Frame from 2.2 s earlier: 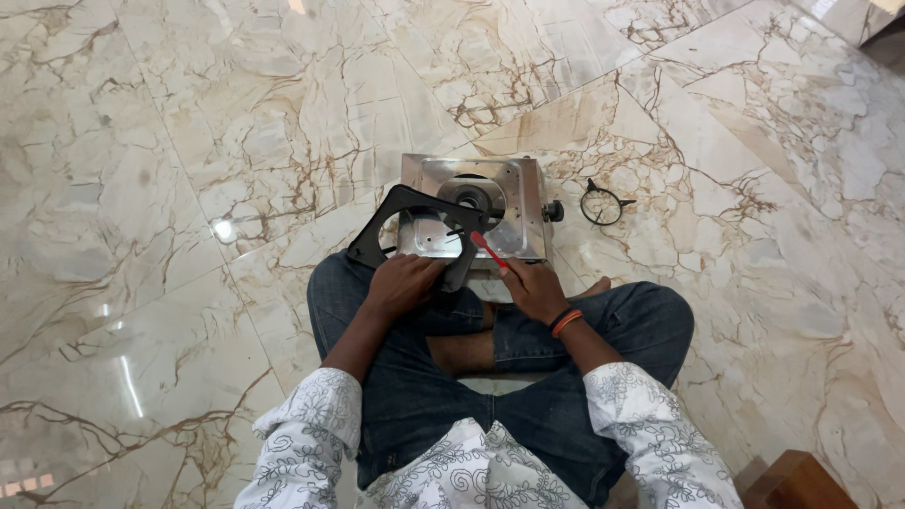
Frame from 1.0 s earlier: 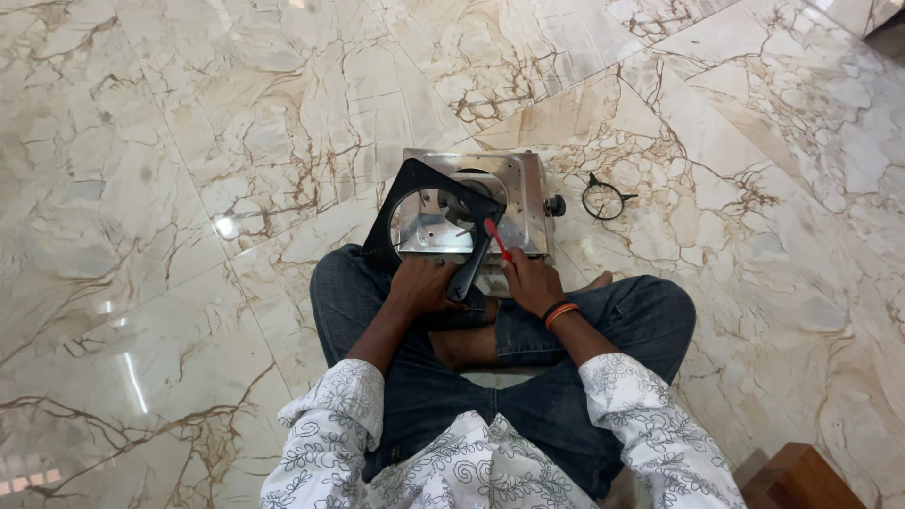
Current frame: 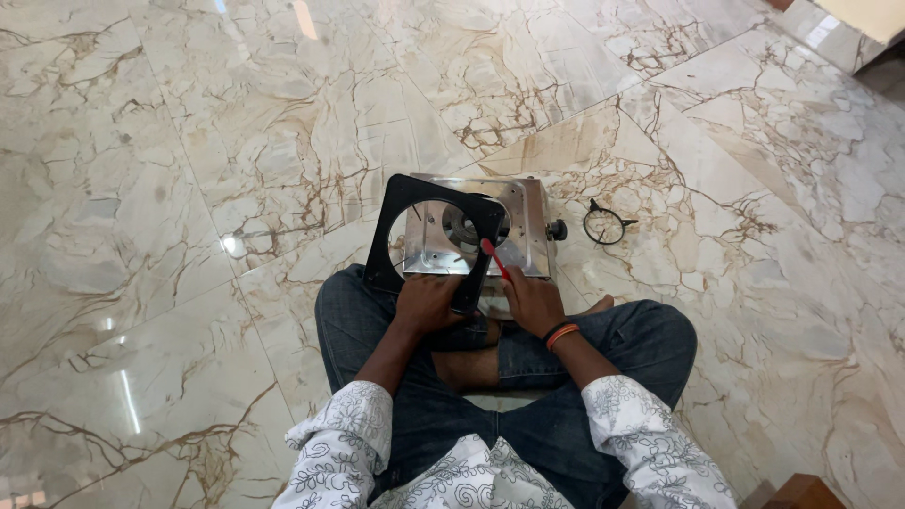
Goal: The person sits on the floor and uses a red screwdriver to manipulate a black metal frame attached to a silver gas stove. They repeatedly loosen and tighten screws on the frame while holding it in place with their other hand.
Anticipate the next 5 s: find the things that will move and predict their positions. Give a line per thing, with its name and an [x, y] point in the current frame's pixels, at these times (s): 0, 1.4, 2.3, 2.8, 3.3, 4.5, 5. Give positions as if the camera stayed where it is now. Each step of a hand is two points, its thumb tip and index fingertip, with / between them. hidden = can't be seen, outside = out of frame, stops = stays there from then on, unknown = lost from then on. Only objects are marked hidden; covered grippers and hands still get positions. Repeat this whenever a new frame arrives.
red toothbrush-like tool: [498, 262] [496, 269] [496, 273] [497, 272] [493, 274] [488, 282] [479, 303]
right hand: [503, 287]/[508, 278] [509, 291]/[516, 286] [504, 291]/[507, 277] [504, 288]/[506, 277] [503, 290]/[507, 281] [502, 306]/[502, 297] [500, 307]/[501, 297]

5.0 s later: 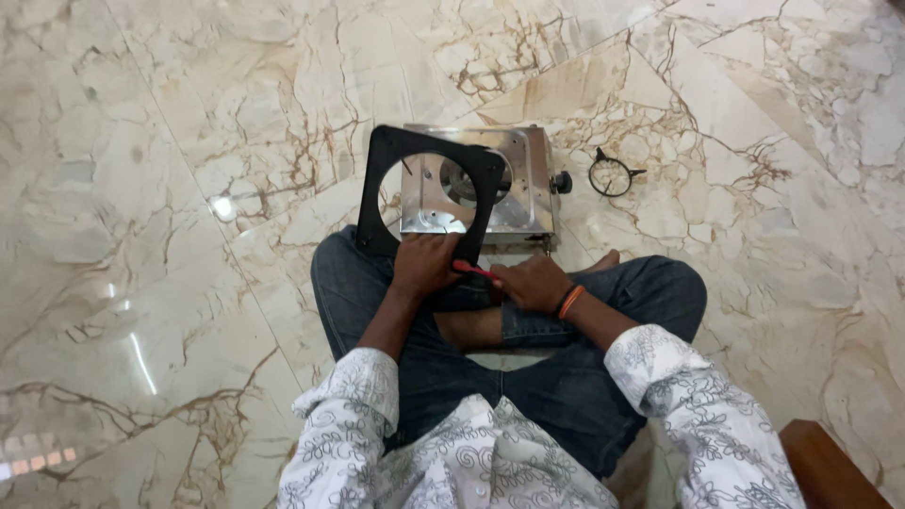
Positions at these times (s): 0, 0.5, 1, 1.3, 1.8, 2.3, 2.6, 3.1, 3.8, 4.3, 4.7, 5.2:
red toothbrush-like tool: [478, 271] [491, 247] [477, 263] [482, 264] [486, 253] [487, 247] [476, 268] [476, 269] [475, 266] [481, 254] [475, 274] [510, 284]
left hand: [470, 271]/[455, 248] [468, 266]/[455, 237] [470, 266]/[452, 242] [467, 271]/[452, 243] [474, 270]/[450, 244] [473, 272]/[452, 243] [470, 275]/[452, 245] [469, 274]/[450, 249] [472, 273]/[450, 246] [476, 273]/[451, 249] [467, 278]/[454, 246] [500, 286]/[486, 244]
right hand: [500, 275]/[500, 265] [502, 267]/[499, 254] [496, 279]/[497, 268] [499, 271]/[500, 261] [500, 275]/[499, 262] [500, 273]/[501, 264] [496, 281]/[495, 268] [494, 280]/[495, 269] [491, 280]/[490, 267] [494, 277]/[493, 262] [493, 286]/[489, 270] [532, 308]/[533, 288]

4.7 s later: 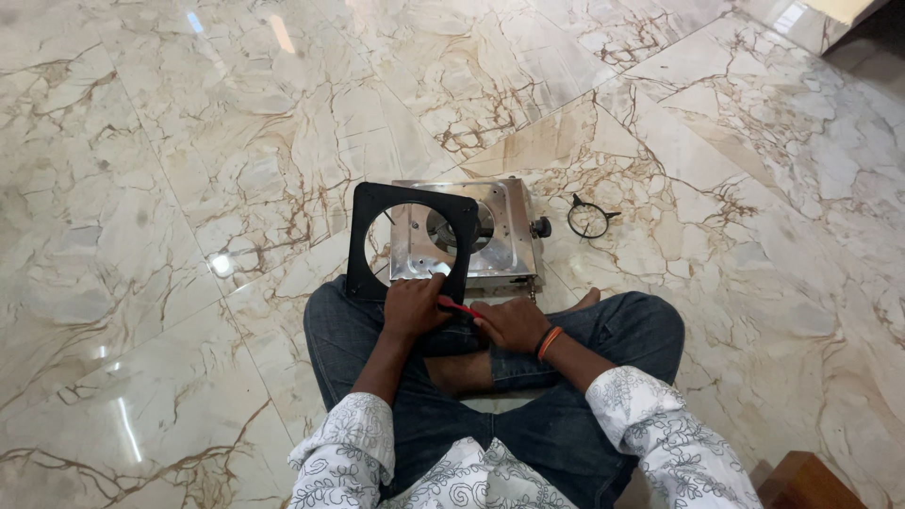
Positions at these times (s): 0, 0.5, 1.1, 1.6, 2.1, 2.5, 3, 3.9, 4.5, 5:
black square metal pan support frame: [412, 246] [425, 245] [436, 244] [371, 261] [396, 260] [440, 262] [440, 249] [391, 228] stops
red toothbrush-like tool: [462, 308] [495, 317] [543, 286] [532, 352] [565, 336] [564, 313] [512, 258] [456, 287] [448, 288] [441, 298]
left hand: [455, 313]/[440, 282] [485, 319]/[469, 279] [531, 342]/[493, 292] [493, 327]/[444, 293] [491, 334]/[453, 299] [502, 348]/[475, 309] [489, 328]/[463, 299] [454, 289]/[427, 266] [455, 291]/[421, 266] [442, 279]/[426, 257]
right hand: [480, 319]/[476, 304] [516, 339]/[517, 319] [541, 295]/[545, 298] [545, 377]/[550, 374] [557, 353]/[554, 352] [563, 340]/[548, 339] [511, 293]/[519, 255] [464, 327]/[462, 291] [461, 320]/[452, 287] [460, 324]/[449, 292]

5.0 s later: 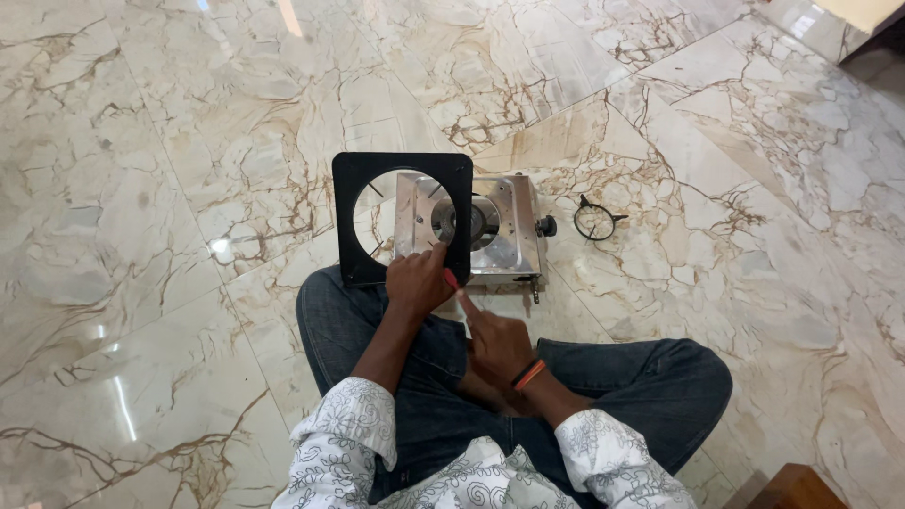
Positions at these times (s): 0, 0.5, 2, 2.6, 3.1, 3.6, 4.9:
red toothbrush-like tool: [457, 287] [470, 264] [463, 281] [462, 274] [459, 277] [464, 281] [467, 277]

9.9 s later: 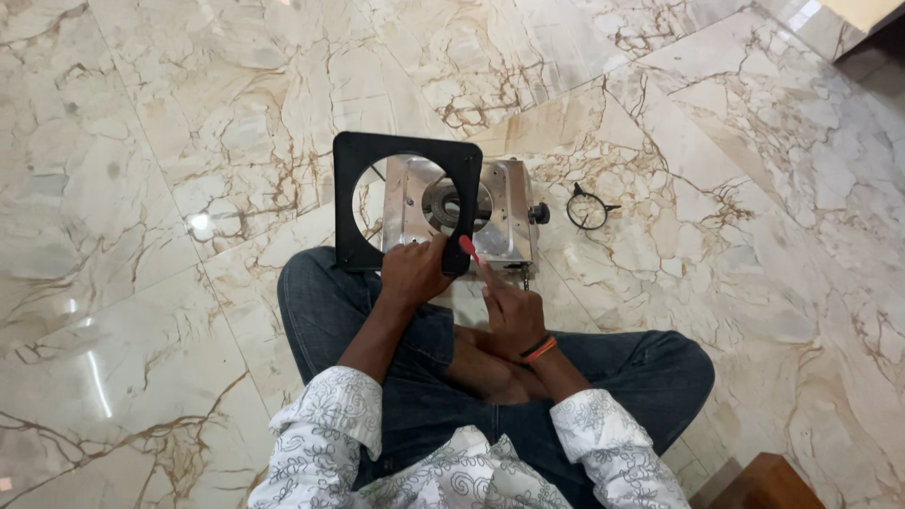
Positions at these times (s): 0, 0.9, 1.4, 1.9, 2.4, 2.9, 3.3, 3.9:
red toothbrush-like tool: [472, 254] [461, 273] [467, 264] [468, 263] [468, 264] [459, 272] stops

